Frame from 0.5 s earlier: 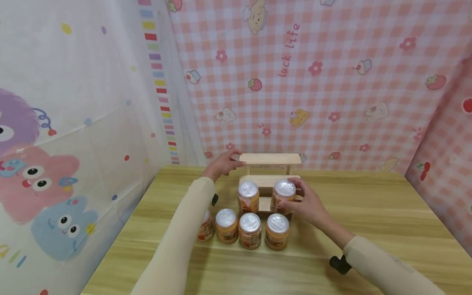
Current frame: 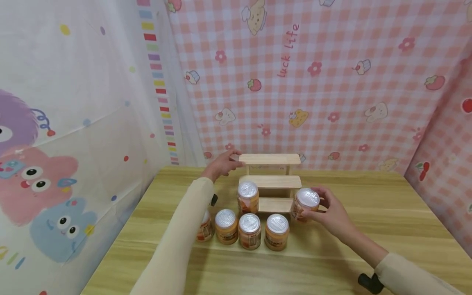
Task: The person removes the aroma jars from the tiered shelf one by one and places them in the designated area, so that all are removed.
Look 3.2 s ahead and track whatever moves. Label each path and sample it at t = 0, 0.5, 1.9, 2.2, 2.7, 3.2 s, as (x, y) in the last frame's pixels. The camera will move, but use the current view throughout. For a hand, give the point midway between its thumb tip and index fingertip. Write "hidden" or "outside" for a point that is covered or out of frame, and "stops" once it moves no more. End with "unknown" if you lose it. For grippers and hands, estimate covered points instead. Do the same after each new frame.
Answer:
orange jar with silver lid: (305, 205) (306, 223) (304, 232) stops
orange jar with silver lid: (248, 197) (248, 197) (248, 197) (248, 197) (248, 196) (273, 177)
right hand: (301, 198) (303, 215) (269, 185) (249, 186) (246, 188) (271, 171)

